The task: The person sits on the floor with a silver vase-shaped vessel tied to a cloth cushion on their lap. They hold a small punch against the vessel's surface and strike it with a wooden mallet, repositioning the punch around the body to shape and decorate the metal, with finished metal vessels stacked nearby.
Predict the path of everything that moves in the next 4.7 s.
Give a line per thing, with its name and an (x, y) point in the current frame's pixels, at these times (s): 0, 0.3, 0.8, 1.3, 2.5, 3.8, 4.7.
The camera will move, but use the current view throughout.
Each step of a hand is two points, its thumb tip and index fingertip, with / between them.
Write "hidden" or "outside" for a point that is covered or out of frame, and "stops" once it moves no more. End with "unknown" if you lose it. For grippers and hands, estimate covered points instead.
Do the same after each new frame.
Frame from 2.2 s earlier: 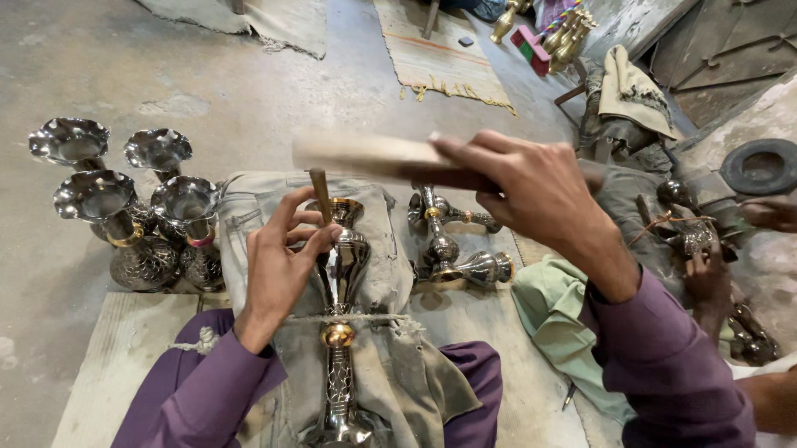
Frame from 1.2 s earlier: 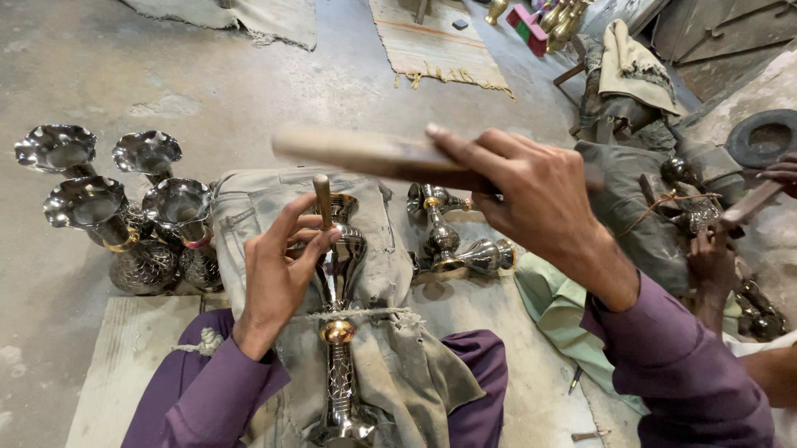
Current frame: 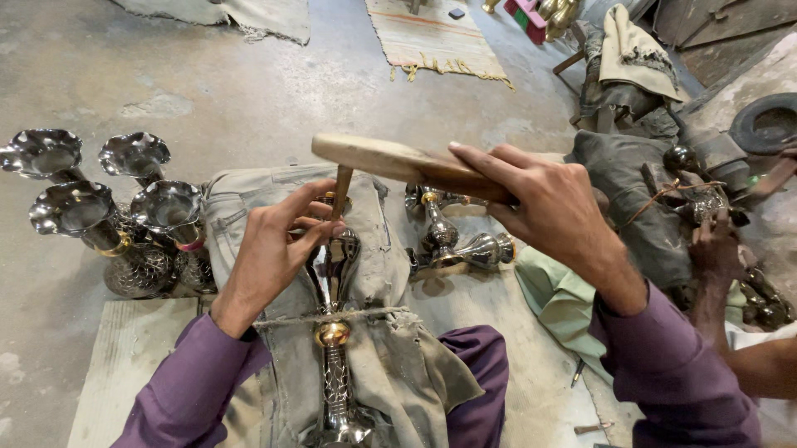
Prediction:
wooden mallet: (438, 171) (444, 164) (475, 160) (462, 170) (419, 146) (436, 192) (414, 175)
small metal punch: (341, 192) (354, 197) (358, 207) (350, 208) (316, 195) (305, 187) (334, 198)
left hand: (342, 225)/(340, 181) (343, 230)/(354, 183) (343, 237)/(357, 191) (336, 240)/(347, 193) (303, 228)/(315, 180) (307, 222)/(303, 175) (320, 231)/(330, 184)
right hand: (489, 203)/(461, 138) (486, 222)/(479, 158) (493, 240)/(486, 176) (490, 239)/(477, 183) (489, 194)/(464, 129) (470, 202)/(425, 163) (476, 219)/(454, 153)

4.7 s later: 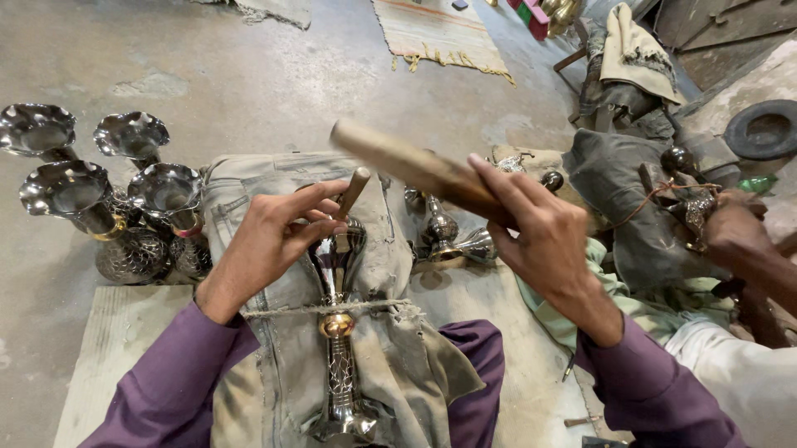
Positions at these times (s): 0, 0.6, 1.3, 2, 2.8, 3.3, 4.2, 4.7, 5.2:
wooden mallet: (433, 174) (428, 201) (425, 163) (357, 138) (426, 161) (445, 168) (446, 226) (444, 192) (436, 122)
small metal punch: (351, 194) (364, 215) (327, 197) (284, 207) (326, 195) (348, 195) (370, 225) (329, 178) (330, 183)
left hand: (336, 227)/(348, 180) (346, 239)/(371, 201) (322, 225)/(323, 179) (308, 231)/(280, 194) (333, 226)/(328, 183) (343, 226)/(343, 181) (347, 229)/(382, 214) (347, 207)/(322, 168) (352, 209)/(325, 172)
right hand: (491, 219)/(476, 154) (486, 232)/(480, 179) (463, 172)/(423, 120) (431, 153)/(375, 120) (480, 187)/(443, 141) (504, 196)/(481, 140) (483, 248)/(487, 212) (496, 230)/(485, 181) (500, 153)/(461, 99)

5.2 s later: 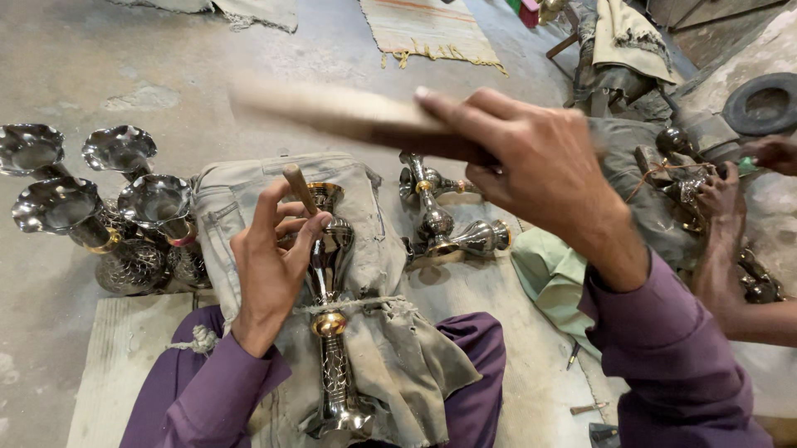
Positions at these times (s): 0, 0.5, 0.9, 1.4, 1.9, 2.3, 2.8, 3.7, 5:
wooden mallet: (398, 124) (429, 155) (438, 169) (433, 197) (413, 165) (366, 127) (380, 149) (369, 120) (437, 208)
small metal punch: (301, 190) (341, 182) (361, 185) (372, 202) (300, 184) (301, 189) (288, 196) (315, 188) (359, 205)
left hand: (325, 215)/(295, 179) (335, 213)/(335, 170) (350, 216)/(360, 173) (352, 230)/(372, 189) (320, 212)/(295, 172) (317, 216)/(298, 177) (312, 217)/(284, 183) (325, 216)/(311, 179) (343, 235)/(365, 196)
right hand: (467, 152)/(420, 101) (486, 185)/(453, 122) (482, 228)/(468, 160) (471, 252)/(469, 189) (468, 202)/(438, 150) (447, 146)/(392, 104) (428, 153)/(367, 106) (449, 173)/(415, 119) (475, 261)/(469, 209)

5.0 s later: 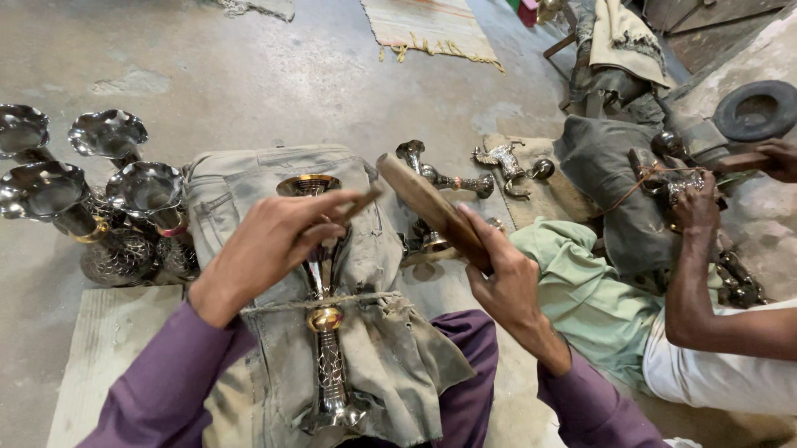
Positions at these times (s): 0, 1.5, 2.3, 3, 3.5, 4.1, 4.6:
wooden mallet: (436, 209) (367, 150) (403, 157) (377, 168) (376, 182) (331, 167) (394, 165)
small metal punch: (359, 204) (280, 203) (314, 202) (276, 216) (269, 228) (286, 222) (297, 203)
left hand: (341, 234)/(366, 196) (304, 226)/(276, 191) (301, 235)/(309, 188) (291, 236)/(268, 199) (292, 240)/(263, 216) (298, 240)/(283, 209) (308, 228)/(295, 188)
right hand: (472, 264)/(469, 211) (434, 159)/(398, 108) (473, 209)/(449, 142) (423, 171)/(378, 123) (401, 173)/(344, 136) (414, 186)/(382, 137) (469, 199)/(436, 145)

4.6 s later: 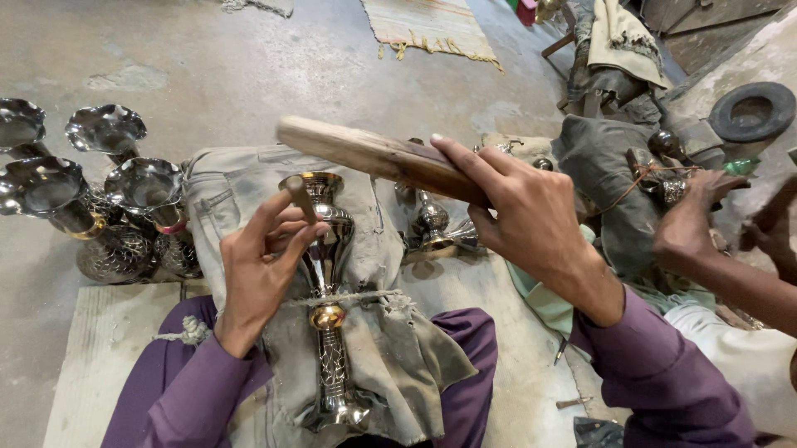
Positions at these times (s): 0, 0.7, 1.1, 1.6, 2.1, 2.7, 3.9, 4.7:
wooden mallet: (401, 162) (413, 175) (459, 159) (436, 203) (429, 220) (330, 433) (446, 271) (453, 229)
small metal punch: (303, 200) (333, 203) (353, 209) (360, 218) (355, 225) (310, 316) (368, 174) (392, 186)
left hand: (314, 225)/(301, 185) (323, 223)/(325, 183) (336, 233)/(348, 191) (344, 240)/(356, 200) (339, 249)/(348, 213) (336, 342)/(313, 307) (361, 207)/(368, 164) (374, 211)/(396, 176)
right hand: (475, 197)/(443, 143) (480, 193)/(451, 139) (481, 222)/(487, 165) (479, 234)/(474, 183) (484, 250)/(483, 203) (392, 435)/(380, 392) (418, 335)/(427, 308) (465, 280)/(476, 231)

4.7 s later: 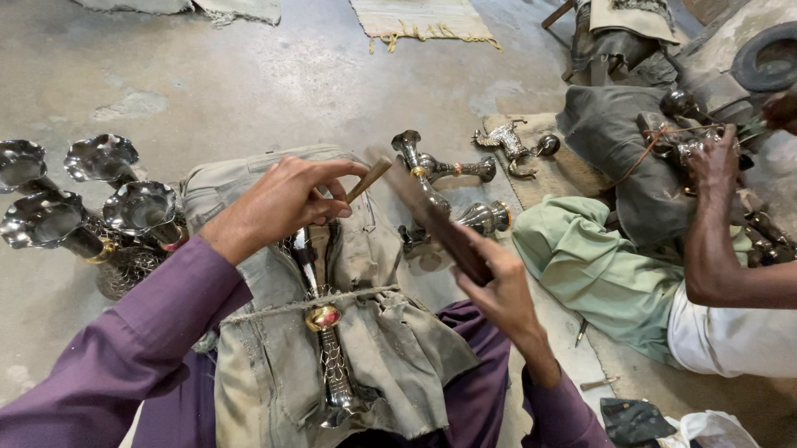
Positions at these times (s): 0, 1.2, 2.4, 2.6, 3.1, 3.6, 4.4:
wooden mallet: (436, 220) (460, 205) (473, 211) (481, 209) (488, 209) (478, 241) (472, 236)
small metal punch: (365, 183) (372, 193) (367, 200) (368, 201) (364, 206) (360, 206) (345, 194)
left hand: (348, 210)/(368, 173) (348, 219)/(372, 183) (345, 226)/(365, 187) (344, 227)/(365, 189) (343, 231)/(363, 195) (337, 233)/(356, 195) (328, 222)/(349, 185)
right hand: (453, 271)/(459, 221) (469, 268)/(481, 208) (473, 282)/(478, 220) (473, 276)/(490, 214) (470, 278)/(486, 220) (471, 290)/(476, 232) (431, 314)/(441, 296)

